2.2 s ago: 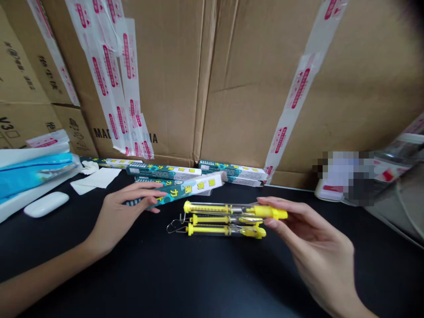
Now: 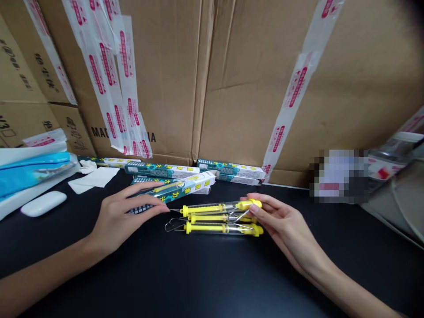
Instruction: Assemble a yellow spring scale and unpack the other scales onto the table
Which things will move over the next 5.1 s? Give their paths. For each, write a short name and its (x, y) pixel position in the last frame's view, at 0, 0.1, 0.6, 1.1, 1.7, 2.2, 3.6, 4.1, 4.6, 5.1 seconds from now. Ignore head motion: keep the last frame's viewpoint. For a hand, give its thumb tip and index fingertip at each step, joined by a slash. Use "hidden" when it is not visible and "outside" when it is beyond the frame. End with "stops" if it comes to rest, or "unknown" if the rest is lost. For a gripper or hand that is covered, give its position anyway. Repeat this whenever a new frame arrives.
teal and white scale box: (171, 192) (173, 191) (174, 189) (176, 189) (188, 206) (189, 208) (250, 169) (231, 160) stops
left hand: (164, 206)/(165, 207) (163, 208)/(166, 208) (160, 210)/(170, 206) (163, 199)/(164, 195) (167, 210)/(168, 212) (168, 211)/(168, 213) (159, 196)/(164, 189) (150, 182)/(157, 165) (157, 189)/(159, 167) (153, 184)/(153, 165)
right hand: (250, 203)/(246, 195) (249, 202)/(246, 194) (245, 205)/(241, 201) (244, 204)/(239, 197) (248, 211)/(245, 192) (250, 211)/(245, 199) (280, 180)/(285, 169) (259, 166)/(259, 162) (261, 167)/(258, 165) (250, 163)/(251, 162)

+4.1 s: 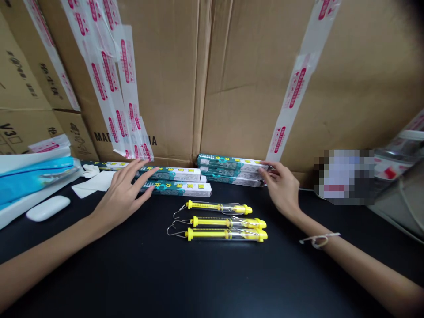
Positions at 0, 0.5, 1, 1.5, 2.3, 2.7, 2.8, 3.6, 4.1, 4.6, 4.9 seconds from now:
teal and white scale box: (166, 173) (166, 173) (164, 175) (162, 178) (187, 204) (195, 218) (196, 218) (193, 215) (195, 215) (193, 217) (192, 212)
left hand: (151, 185)/(158, 169) (159, 192)/(160, 170) (155, 187)/(154, 168) (150, 184)/(151, 172) (166, 202)/(173, 191) (171, 216)/(183, 201) (172, 216)/(183, 200) (166, 209)/(175, 197) (168, 212)/(175, 198) (165, 209)/(174, 198) (160, 206)/(172, 196)
right hand: (260, 167)/(261, 163) (263, 169)/(260, 166) (251, 165)/(253, 164) (249, 168)/(252, 159) (231, 221)/(236, 209) (246, 235)/(253, 236) (246, 235)/(255, 239) (255, 222)/(245, 219) (250, 223)/(244, 219) (252, 224)/(258, 244) (251, 232)/(246, 232)

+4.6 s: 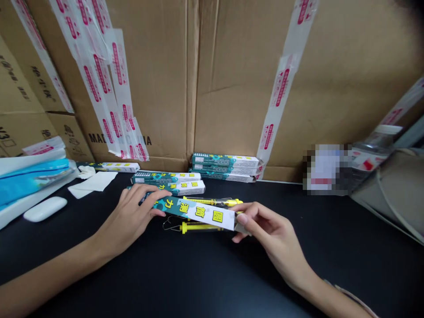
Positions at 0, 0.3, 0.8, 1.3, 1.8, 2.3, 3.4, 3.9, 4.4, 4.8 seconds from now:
yellow spring scale: hidden hidden hidden hidden hidden hidden (238, 203) (251, 188) (222, 205) (228, 202)
teal and white scale box: (183, 208) (181, 203) (181, 204) (180, 203) (182, 206) (183, 207) (170, 196) (158, 177) (161, 177) (163, 180)
left hand: (160, 205)/(169, 195) (156, 202)/(167, 193) (156, 201)/(166, 192) (156, 201)/(167, 192) (157, 203)/(167, 194) (159, 209)/(166, 196) (151, 200)/(158, 185) (140, 185)/(144, 175) (144, 187)/(147, 176) (146, 188)/(149, 176)
right hand: (239, 214)/(245, 232) (238, 221)/(235, 222) (240, 216)/(233, 213) (239, 220)/(232, 215) (241, 219)/(235, 223) (240, 221)/(234, 216) (260, 198)/(256, 188) (275, 188)/(272, 183) (243, 196)/(241, 187) (247, 198)/(252, 186)

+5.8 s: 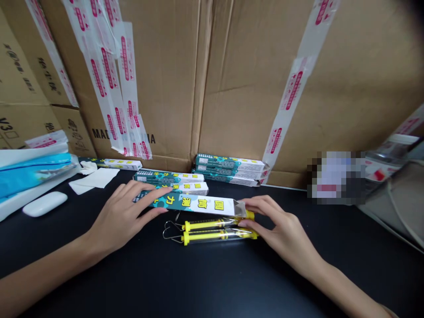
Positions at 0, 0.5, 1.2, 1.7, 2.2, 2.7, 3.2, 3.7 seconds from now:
teal and white scale box: (184, 201) (199, 220) (243, 183) (237, 185) (230, 181) (224, 181) stops
teal and white scale box: (169, 177) (169, 177) (169, 177) (169, 177) (161, 179) (143, 171) (163, 189) (186, 203)
teal and white scale box: (174, 187) (174, 187) (174, 187) (174, 187) (164, 190) stops
left hand: (163, 209)/(170, 188) (173, 224)/(181, 203) (138, 172)/(141, 163) (148, 177)/(140, 165) (145, 176)/(140, 176) (130, 163)/(123, 163) (136, 172)/(127, 173) (143, 184)/(144, 186)
right hand: (241, 219)/(239, 204) (238, 246)/(237, 222) (272, 192)/(269, 185) (271, 195)/(265, 188) (256, 203)/(258, 184) (255, 205)/(252, 185) (253, 206)/(246, 191) (244, 221)/(239, 213)

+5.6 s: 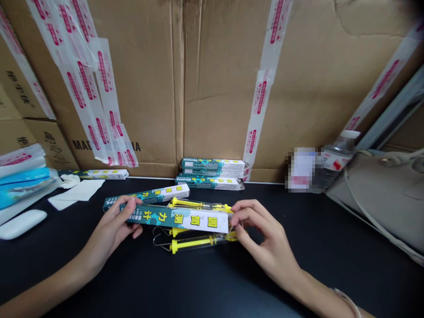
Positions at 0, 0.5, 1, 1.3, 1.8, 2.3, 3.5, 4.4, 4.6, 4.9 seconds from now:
yellow spring scale: hidden hidden hidden hidden hidden (238, 189) (199, 216) (194, 223) stops
teal and white scale box: (174, 217) (174, 215) (177, 218) (175, 215) (176, 216) (154, 192) (164, 197) (210, 191) (226, 183) (226, 182)
right hand: (237, 223)/(232, 229) (231, 225)/(226, 222) (236, 217)/(239, 221) (236, 220)/(227, 218) (234, 220)/(229, 219) (269, 189)/(265, 192) (233, 211)/(229, 209) (245, 199)/(239, 189) (255, 189)/(251, 179) (255, 188)/(253, 178)

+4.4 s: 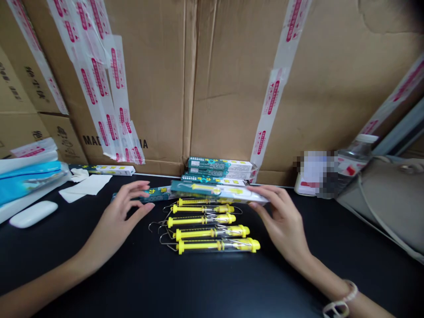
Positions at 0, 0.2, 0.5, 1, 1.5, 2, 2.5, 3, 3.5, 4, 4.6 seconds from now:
teal and white scale box: (217, 191) (232, 183) (233, 182) (219, 177) (215, 175) stops
teal and white scale box: (154, 193) (154, 193) (157, 196) (160, 188) (177, 203) (183, 218) (184, 214) (180, 216) (180, 215) (176, 212) (175, 209)
left hand: (153, 202)/(149, 184) (150, 202)/(146, 179) (145, 201)/(148, 193) (145, 195)/(148, 186) (151, 207)/(160, 192) (163, 230)/(162, 207) (161, 222)/(159, 201) (159, 212)/(153, 208) (157, 207)/(151, 202) (154, 202)/(146, 200) (155, 203)/(146, 202)
right hand: (253, 201)/(248, 190) (264, 190)/(260, 181) (263, 190)/(260, 179) (247, 185)/(242, 176) (235, 209)/(232, 191) (229, 222)/(227, 202) (227, 222)/(230, 206) (230, 219)/(225, 208) (239, 216)/(231, 210) (237, 220)/(236, 229) (232, 221)/(226, 210)

